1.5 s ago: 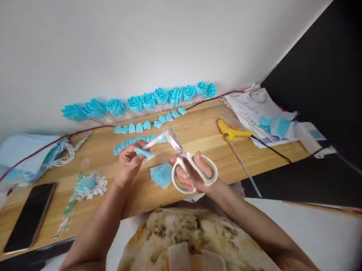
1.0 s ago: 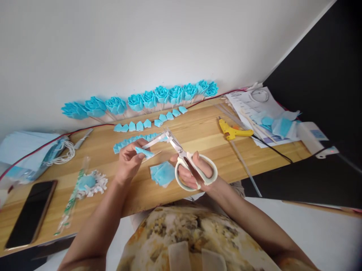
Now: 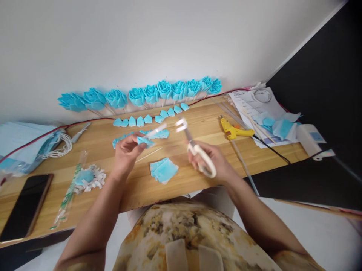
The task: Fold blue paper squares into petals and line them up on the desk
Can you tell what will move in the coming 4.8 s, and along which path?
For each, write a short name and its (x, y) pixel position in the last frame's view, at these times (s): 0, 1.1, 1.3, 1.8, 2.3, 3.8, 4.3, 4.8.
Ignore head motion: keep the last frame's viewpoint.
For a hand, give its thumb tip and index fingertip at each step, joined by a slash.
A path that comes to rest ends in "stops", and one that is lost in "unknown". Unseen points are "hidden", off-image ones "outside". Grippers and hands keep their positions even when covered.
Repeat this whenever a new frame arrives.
white-handled scissors: (198, 153) (187, 156) stops
thin white tape roll: (157, 130) (164, 136) (167, 135) (191, 119) stops
folded blue paper petal: (145, 141) (150, 141) (151, 141) (146, 136) (148, 136) (151, 139) stops
left hand: (147, 143)/(141, 145) (151, 144)/(148, 147) (152, 142)/(150, 146) (149, 137)/(144, 141) (149, 137)/(145, 142) (153, 142)/(149, 147) stops
right hand: (188, 158)/(180, 146) (178, 130)/(169, 127) (173, 134)/(169, 136) (192, 137)/(189, 138) (188, 137)/(186, 138) (161, 141)/(156, 143) (160, 143)/(154, 144) (165, 139)/(158, 131)

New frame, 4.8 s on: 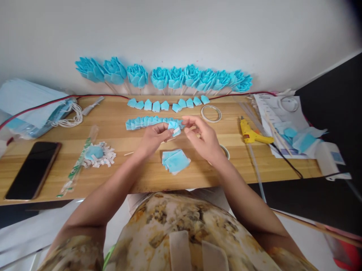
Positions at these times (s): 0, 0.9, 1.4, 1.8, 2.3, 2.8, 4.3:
folded blue paper petal: (175, 127) (177, 129) (179, 132) (176, 132) (176, 131) (177, 133) (177, 137)
right hand: (187, 130)/(181, 120) (181, 132)/(178, 120) (180, 133)/(179, 122) (208, 126)/(204, 123) (202, 130)/(200, 131) (203, 129)/(201, 131) (184, 137)/(179, 139)

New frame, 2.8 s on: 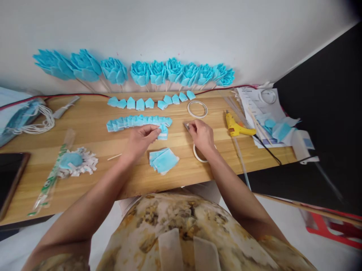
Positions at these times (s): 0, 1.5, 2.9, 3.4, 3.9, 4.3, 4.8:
left hand: (163, 130)/(161, 133) (163, 131)/(159, 138) (165, 133)/(159, 136) (166, 132)/(161, 133) (169, 138)/(160, 143) (166, 131)/(159, 135) (166, 133)/(160, 136)
right hand: (189, 126)/(188, 128) (170, 135)/(165, 137) (169, 127)/(165, 117) (164, 124)/(162, 115) (165, 128)/(161, 119) stops

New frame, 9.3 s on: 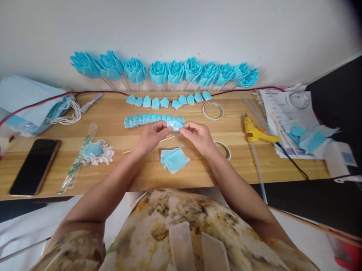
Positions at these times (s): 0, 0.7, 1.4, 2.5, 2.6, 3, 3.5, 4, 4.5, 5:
left hand: (175, 128)/(167, 134) (173, 122)/(165, 125) (169, 118)/(166, 123) (172, 130)/(174, 130) (172, 130)/(174, 131) (170, 131)/(173, 133) (172, 130)/(173, 131) (169, 123)/(167, 122) (176, 130)/(169, 134) (174, 130)/(167, 135)
right hand: (179, 130)/(182, 135) (181, 128)/(180, 130) (184, 123)/(184, 129) (179, 131)/(175, 132) (178, 131)/(175, 133) (179, 131)/(176, 133) (179, 131)/(176, 133) (180, 128)/(178, 131) (177, 132)/(179, 135) (179, 131)/(177, 134)

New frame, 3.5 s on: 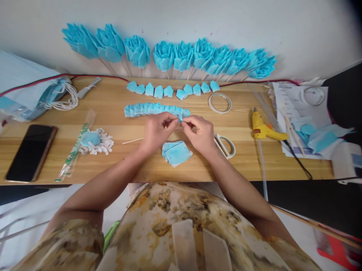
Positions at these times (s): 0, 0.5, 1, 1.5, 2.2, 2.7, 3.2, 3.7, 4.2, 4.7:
left hand: (176, 121)/(177, 123) (173, 114)/(171, 112) (181, 122)/(173, 126) (179, 122)/(171, 126) (178, 123)/(179, 122) (177, 122)/(178, 124) (175, 123)/(179, 124) (175, 123)/(178, 126) (174, 113)/(172, 111) (183, 122)/(173, 127)
right hand: (183, 123)/(180, 125) (185, 120)/(183, 123) (182, 123)/(183, 127) (183, 123)/(181, 126) (184, 123)/(185, 127) (184, 124)/(183, 127) (184, 124)/(183, 128) (184, 124)/(184, 129) (185, 121)/(186, 125) (182, 124)/(187, 129)

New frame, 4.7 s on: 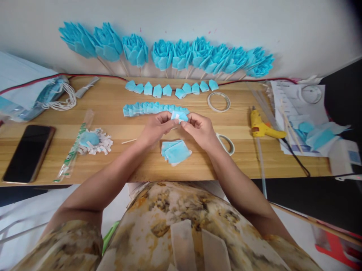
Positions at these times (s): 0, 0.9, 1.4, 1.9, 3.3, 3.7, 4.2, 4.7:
left hand: (183, 121)/(172, 126) (175, 119)/(167, 123) (178, 121)/(170, 125) (178, 121)/(172, 125) (182, 125)/(177, 124) (181, 123)/(177, 124) (180, 121)/(175, 123) (180, 118)/(177, 120)
right hand: (181, 123)/(187, 128) (187, 119)/(184, 120) (182, 122)/(179, 124) (183, 121)/(180, 125) (178, 125)/(178, 111) (182, 122)/(180, 110) stops

